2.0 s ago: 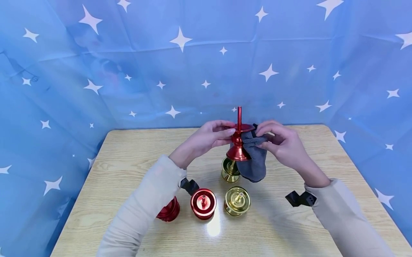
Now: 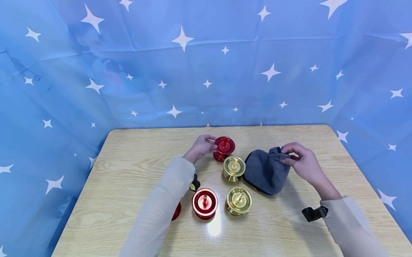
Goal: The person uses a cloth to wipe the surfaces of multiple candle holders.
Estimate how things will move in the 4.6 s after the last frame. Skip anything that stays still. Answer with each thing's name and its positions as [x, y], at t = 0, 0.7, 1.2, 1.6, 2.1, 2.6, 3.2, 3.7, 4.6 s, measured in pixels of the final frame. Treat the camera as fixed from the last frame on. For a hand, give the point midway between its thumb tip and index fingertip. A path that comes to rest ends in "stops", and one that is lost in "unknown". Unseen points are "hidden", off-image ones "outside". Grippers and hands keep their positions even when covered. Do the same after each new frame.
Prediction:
red metal candle holder: [223, 148] [230, 144] stops
red metal candle holder: [205, 203] [205, 203] [205, 203] [205, 203] [205, 203] [205, 203] [206, 198] [211, 167] [239, 150]
dark gray cloth: [267, 171] [266, 171] [267, 171] [267, 171] [267, 172] [267, 172] [267, 172] [274, 163] [259, 165]
left hand: [222, 144] [225, 142] [218, 129] [211, 130] [206, 165] [205, 190] [204, 190] [210, 160] [242, 145]
right hand: [287, 156] [286, 156] [287, 156] [287, 156] [287, 157] [286, 157] [288, 157] [294, 147] [263, 146]

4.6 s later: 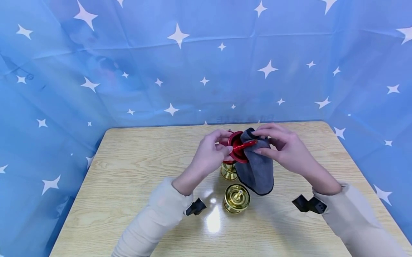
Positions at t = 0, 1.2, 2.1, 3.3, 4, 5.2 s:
dark gray cloth: [256, 163] [253, 171] [255, 173] [255, 171] [256, 176] [252, 166]
left hand: [239, 143] [239, 149] [237, 151] [240, 145] [235, 148] [235, 147]
right hand: [260, 144] [251, 154] [255, 157] [253, 151] [247, 156] [257, 153]

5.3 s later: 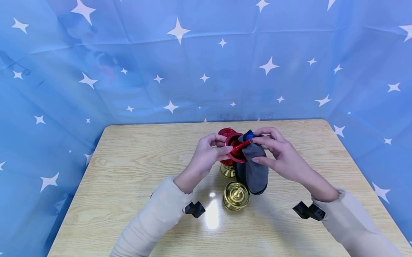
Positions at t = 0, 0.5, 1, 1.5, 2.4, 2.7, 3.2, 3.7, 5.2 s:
red metal candle holder: [235, 149] [237, 151] [234, 148] [234, 152] [237, 154] [233, 140] [234, 146] stops
right hand: [258, 152] [260, 153] [256, 146] [256, 150] [259, 147] [253, 151] [255, 148] [255, 147] [251, 143]

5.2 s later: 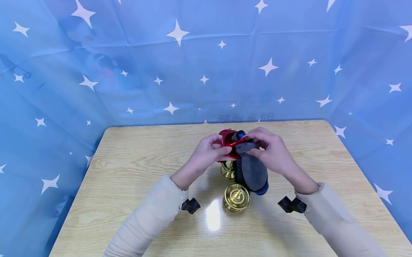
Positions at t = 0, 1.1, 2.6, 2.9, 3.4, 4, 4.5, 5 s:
right hand: [251, 144] [252, 145] [256, 143] [255, 143] [260, 141] [258, 144] [252, 147] [262, 144]

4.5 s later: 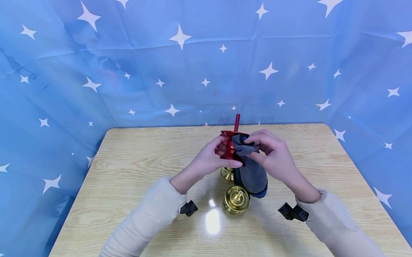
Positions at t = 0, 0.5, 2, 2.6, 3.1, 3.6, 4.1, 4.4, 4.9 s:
red metal candle holder: [232, 146] [234, 144] [233, 149] [233, 153] [219, 162] [210, 183] [205, 194] [203, 199] [201, 200]
dark gray cloth: [251, 167] [252, 165] [252, 168] [254, 170] [257, 167] [261, 170] stops
left hand: [242, 152] [236, 148] [238, 146] [235, 144] [222, 157] [214, 179] [209, 192] [208, 197] [204, 196]
right hand: [253, 148] [262, 145] [261, 150] [261, 153] [271, 149] [277, 153] stops

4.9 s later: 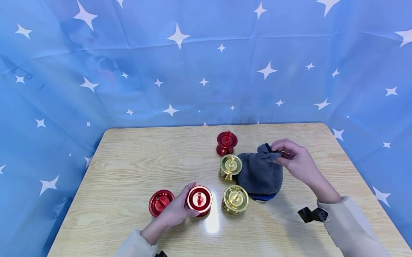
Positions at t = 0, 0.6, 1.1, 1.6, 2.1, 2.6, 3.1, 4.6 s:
red metal candle holder: [162, 203] [162, 203] [162, 203] [162, 198] [175, 161] [213, 149] [224, 150] [225, 153]
dark gray cloth: [261, 173] [262, 173] [262, 175] [262, 173] [264, 166] [258, 162] [249, 170] [251, 173]
left hand: [203, 196] [176, 183] [164, 204] [168, 196] [183, 162] [222, 149] [232, 151] [234, 153]
right hand: [278, 155] [281, 156] [280, 158] [282, 155] [275, 142] [260, 140] [245, 149] [247, 150]

